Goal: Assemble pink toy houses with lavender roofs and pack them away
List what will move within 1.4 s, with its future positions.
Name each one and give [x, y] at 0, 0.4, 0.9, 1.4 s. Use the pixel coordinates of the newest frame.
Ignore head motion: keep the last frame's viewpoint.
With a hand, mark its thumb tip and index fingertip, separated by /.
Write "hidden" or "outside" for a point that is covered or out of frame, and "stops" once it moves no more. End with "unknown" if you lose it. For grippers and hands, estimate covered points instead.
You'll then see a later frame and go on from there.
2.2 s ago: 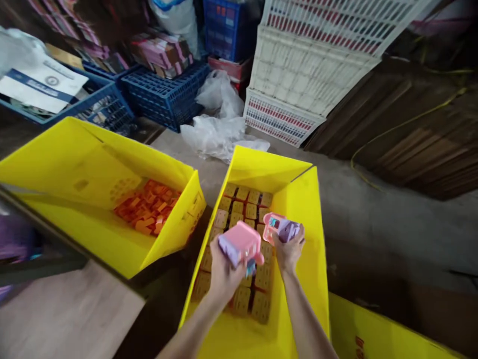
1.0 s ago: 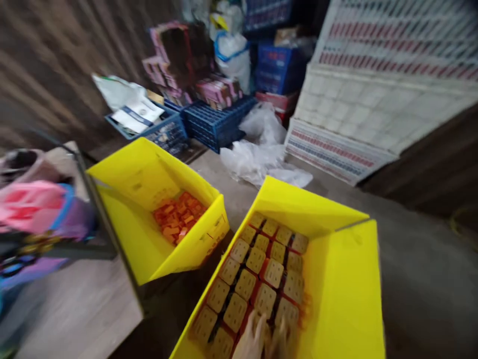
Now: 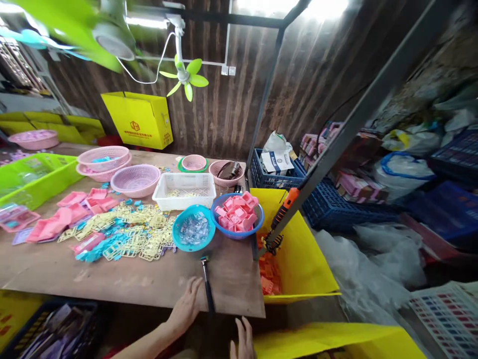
left hand: [192, 305]/[202, 280] [183, 265]/[187, 246] [192, 254]/[194, 251] [194, 253]/[197, 252]

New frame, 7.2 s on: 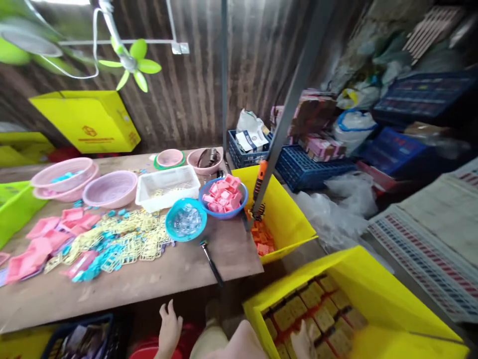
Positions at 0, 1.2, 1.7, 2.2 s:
left hand: [175, 314]/[172, 301] [189, 234]/[189, 235] [188, 234]/[190, 235] [154, 312]/[153, 306]
right hand: [293, 329]/[302, 319] [233, 269]/[229, 252] unknown

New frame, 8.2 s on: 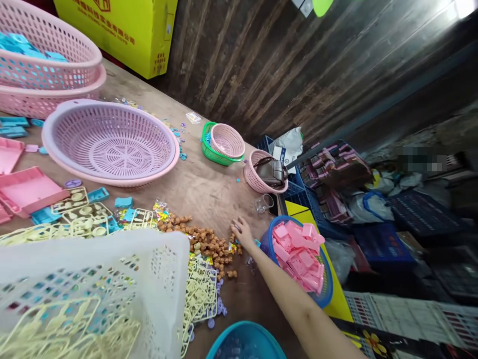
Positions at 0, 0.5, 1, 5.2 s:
white rectangular basket: hidden hidden [229, 187] [221, 208]

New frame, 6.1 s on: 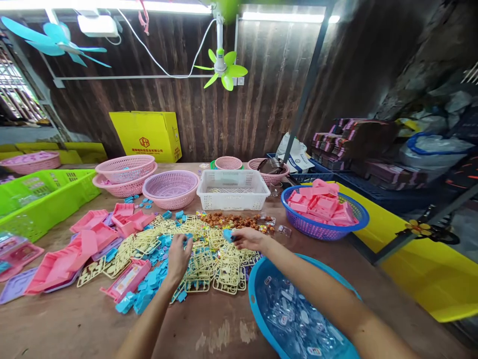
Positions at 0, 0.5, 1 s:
teal basin of clear plastic pieces: [299, 311] [299, 311] [316, 315]
left hand: [192, 237]/[190, 243] [196, 258]/[191, 247] [272, 315]/[264, 274]
right hand: [228, 229]/[229, 236] [279, 251]/[276, 237] [319, 249]/[316, 250]

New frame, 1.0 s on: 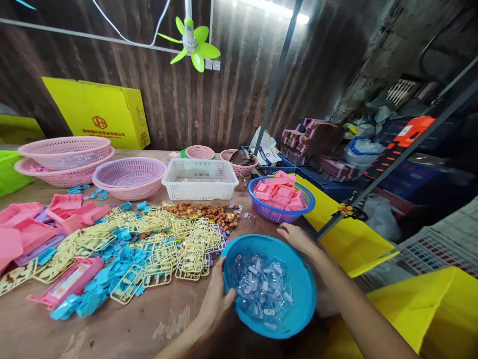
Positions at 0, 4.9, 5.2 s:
teal basin of clear plastic pieces: [267, 285] [238, 217] [238, 217]
left hand: [230, 292]/[226, 257] [199, 230]/[206, 222] [82, 277]/[85, 266]
right hand: [275, 230]/[273, 232] [247, 240]/[244, 243] [227, 259]/[233, 254]

